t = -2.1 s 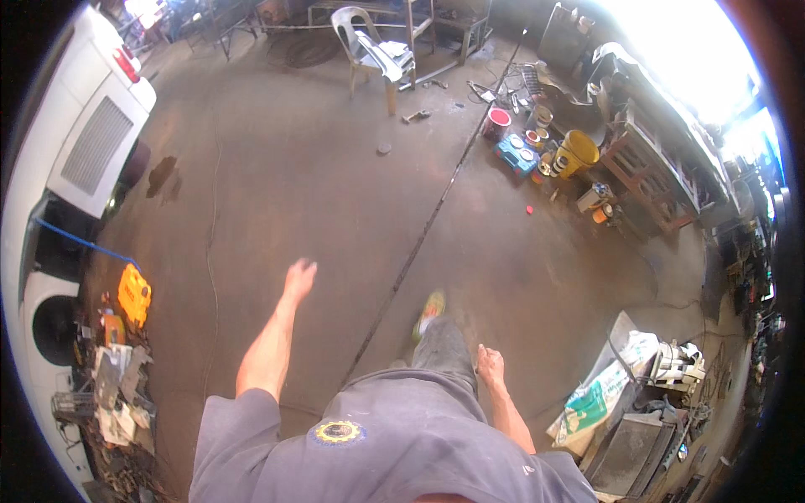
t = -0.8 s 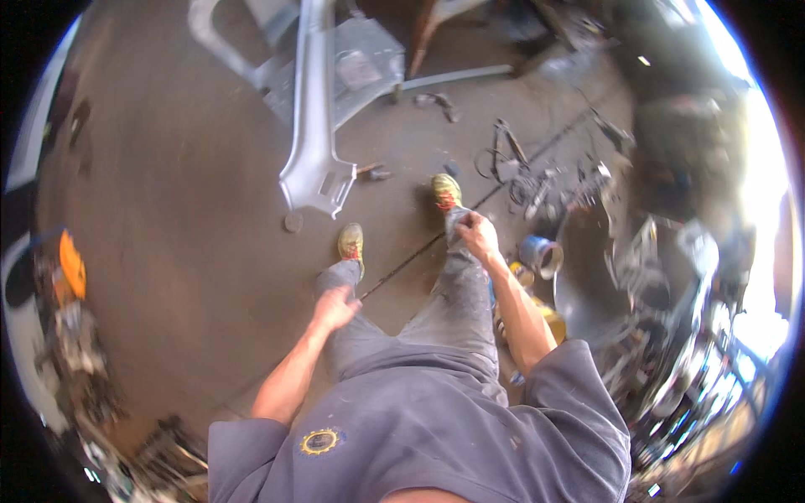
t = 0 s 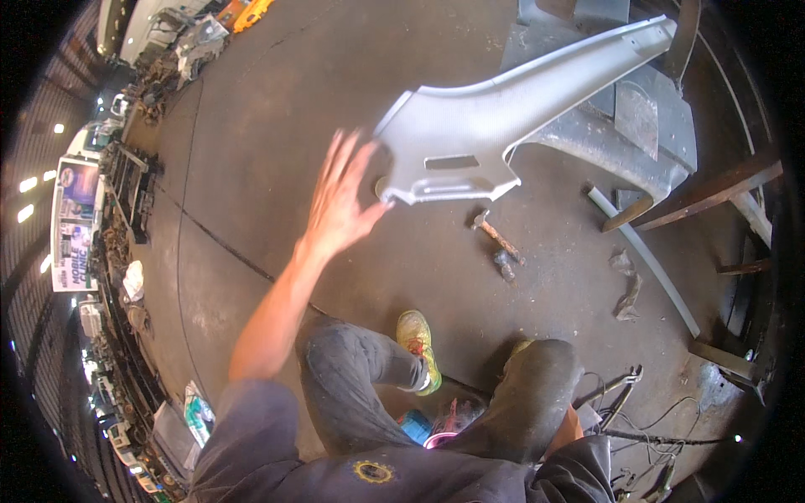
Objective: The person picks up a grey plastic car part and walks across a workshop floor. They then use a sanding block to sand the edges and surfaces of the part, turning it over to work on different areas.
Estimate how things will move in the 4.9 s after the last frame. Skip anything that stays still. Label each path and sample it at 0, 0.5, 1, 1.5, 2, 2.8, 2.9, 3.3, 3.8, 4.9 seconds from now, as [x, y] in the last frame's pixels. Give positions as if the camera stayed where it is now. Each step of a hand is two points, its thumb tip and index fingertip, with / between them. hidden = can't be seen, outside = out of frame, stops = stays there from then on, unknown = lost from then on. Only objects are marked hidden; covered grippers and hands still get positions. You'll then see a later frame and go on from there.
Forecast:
grey plastic car pillar trim: [509, 111] [517, 110] [426, 260] [589, 238] [701, 248] [629, 303] [643, 293] [690, 287] [666, 233] [669, 254]
small dark sanding block: hidden hidden [633, 370] [634, 341] [713, 400] [694, 344] [708, 350] [593, 431] [563, 398] [554, 362]
left hand: [388, 200]/[376, 151] [416, 198]/[427, 180] [281, 360]/[305, 319] [364, 358]/[400, 349] [438, 347]/[424, 298] [557, 439]/[547, 412] [563, 442]/[544, 408] [600, 424]/[575, 392] [613, 369]/[589, 337] [611, 383]/[592, 342]
right hand: [546, 363]/[561, 360] [567, 353]/[576, 352] [614, 377]/[648, 360] [646, 350]/[642, 301] [701, 372]/[712, 400] [671, 330]/[686, 320] [687, 336]/[700, 331] [580, 424]/[607, 420] [561, 400]/[574, 392] [546, 371]/[566, 350]

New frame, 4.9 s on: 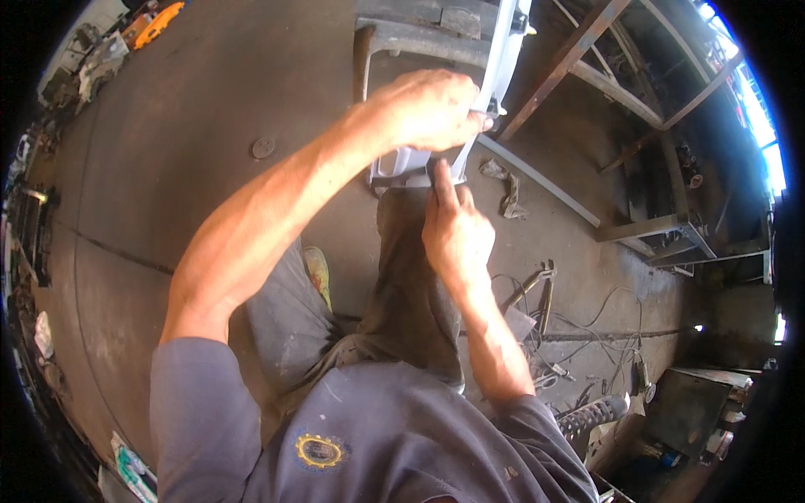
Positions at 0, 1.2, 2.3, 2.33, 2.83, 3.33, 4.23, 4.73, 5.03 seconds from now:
grey plastic car pillar trim: [499, 69] [487, 73] [484, 82] [485, 88] [489, 77] [498, 78] [500, 74] [487, 70] [493, 70]
small dark sanding block: [436, 176] [426, 221] [427, 181] [426, 187] [427, 208] [438, 166] [448, 155] [438, 166] [442, 158]
left hand: [489, 131]/[453, 113] [479, 116]/[436, 107] [478, 131]/[436, 115] [475, 132]/[431, 118] [476, 121]/[435, 110] [487, 123]/[440, 110] [492, 122]/[453, 108] [483, 120]/[444, 108] [483, 118]/[446, 109]
right hand: [432, 188]/[442, 160] [441, 239]/[439, 199] [431, 205]/[437, 171] [430, 219]/[435, 185] [431, 228]/[435, 197] [433, 195]/[440, 162] [439, 179]/[444, 149] [433, 187]/[430, 173] [437, 180]/[438, 162]

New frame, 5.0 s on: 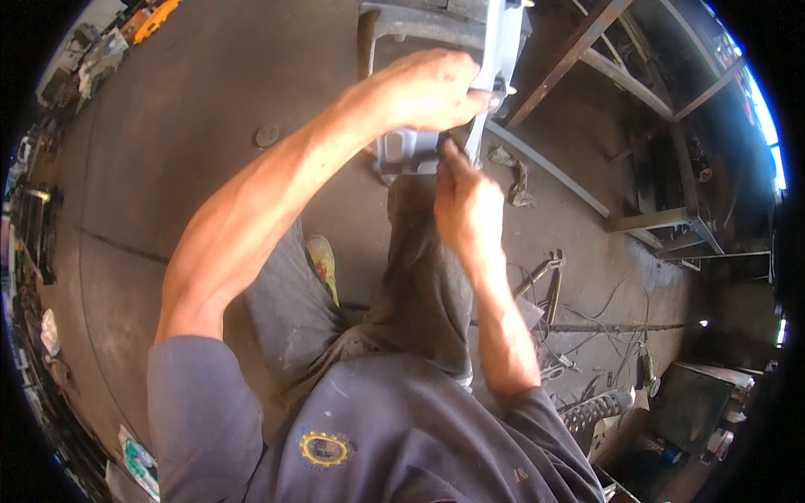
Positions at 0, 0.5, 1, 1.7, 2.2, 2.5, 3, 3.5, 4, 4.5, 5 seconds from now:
grey plastic car pillar trim: [501, 53] [507, 51] [501, 54] [511, 53] [519, 47] [517, 51] [504, 56] [500, 55] [498, 54] [504, 51] [495, 50]
small dark sanding block: [449, 143] [453, 136] [453, 141] [490, 201] [453, 165] [453, 149] [452, 143] [443, 146] [440, 180] [450, 139] [446, 139]
left hand: [492, 102]/[452, 92] [500, 100]/[461, 87] [494, 104]/[454, 93] [505, 107]/[464, 97] [504, 110]/[468, 102] [502, 109]/[461, 101] [498, 116]/[457, 105] [493, 105]/[449, 95] [495, 105]/[449, 91] [497, 110]/[458, 92] [487, 103]/[445, 89]
right hand: [443, 166]/[445, 148] [446, 148]/[445, 128] [444, 154]/[445, 138] [497, 211]/[502, 184] [445, 178]/[448, 151] [446, 157]/[448, 137] [442, 156]/[443, 137] [439, 169]/[445, 154] [436, 193]/[442, 161] [453, 170]/[453, 144] [449, 164]/[447, 139]

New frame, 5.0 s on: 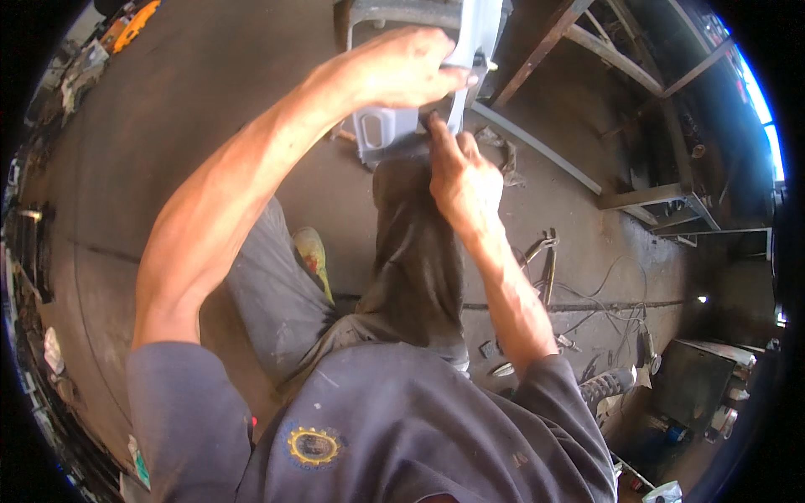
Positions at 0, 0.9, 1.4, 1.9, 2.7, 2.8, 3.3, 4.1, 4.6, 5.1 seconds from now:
grey plastic car pillar trim: [478, 31] [472, 33] [440, 29] [449, 26] [440, 28] [443, 35] [450, 35] [430, 29] [439, 37] [451, 39]
small dark sanding block: [431, 124] [461, 171] [408, 134] [413, 126] [410, 128] [410, 128] [416, 130] [403, 107] [412, 158] [411, 131]
left hand: [471, 85]/[428, 74] [472, 78]/[424, 72] [443, 65]/[406, 78] [452, 57]/[411, 74] [437, 45]/[396, 66] [444, 58]/[397, 74] [451, 69]/[400, 83] [435, 56]/[397, 68] [448, 77]/[399, 78] [447, 80]/[400, 82]
right hand: [436, 150]/[433, 124] [458, 186]/[466, 175] [400, 136]/[405, 120] [407, 143]/[411, 131] [391, 120]/[392, 100] [406, 144]/[408, 132] [414, 146]/[412, 138] [394, 134]/[401, 108] [396, 174]/[419, 138] [406, 165]/[415, 144]

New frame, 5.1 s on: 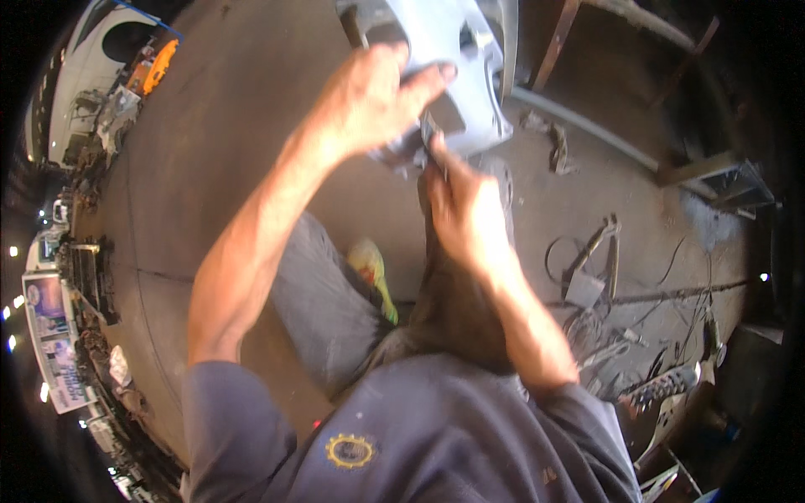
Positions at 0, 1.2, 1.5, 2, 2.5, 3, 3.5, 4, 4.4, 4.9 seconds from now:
grey plastic car pillar trim: [440, 30] [472, 31] [473, 22] [485, 17] [465, 18] [459, 3] [414, 41] [383, 108] [388, 72] [419, 28]
small dark sanding block: [429, 136] [458, 161] [491, 202] [469, 138] [483, 190] [490, 132] [460, 122] [454, 204] [451, 171] [458, 151]
left hand: [446, 77]/[404, 88] [476, 93]/[419, 95] [478, 72]/[428, 73] [496, 66]/[454, 54] [483, 66]/[439, 62] [481, 43]/[469, 45] [440, 63]/[438, 74] [416, 115]/[409, 143] [416, 90]/[402, 115] [448, 73]/[407, 84]
right hand: [429, 174]/[438, 148] [454, 156]/[440, 195] [497, 211]/[488, 180] [473, 147]/[472, 133] [483, 203]/[498, 164] [492, 146]/[502, 113] [459, 147]/[469, 121] [458, 230]/[460, 198] [454, 202]/[456, 166] [461, 168]/[467, 153]

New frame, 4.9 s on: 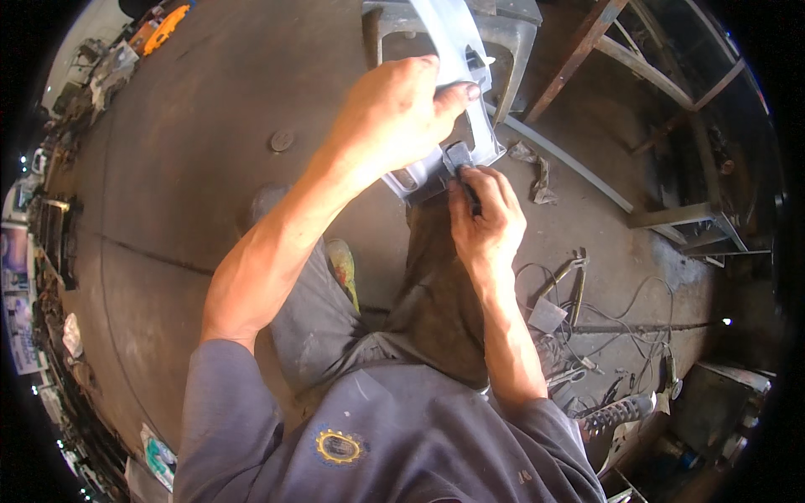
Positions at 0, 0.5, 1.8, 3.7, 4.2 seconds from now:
grey plastic car pillar trim: [455, 48] [456, 49] [407, 53] [457, 75] [434, 64]
small dark sanding block: [462, 170] [454, 151] [423, 150] hidden [485, 210]
left hand: [473, 97]/[428, 97] [476, 90]/[430, 87] [440, 108]/[392, 126] [482, 133]/[441, 134] [473, 123]/[430, 125]
right hand: [461, 186]/[471, 173] [453, 167]/[453, 150] [420, 175]/[427, 151] [455, 199]/[454, 204] [482, 212]/[485, 201]

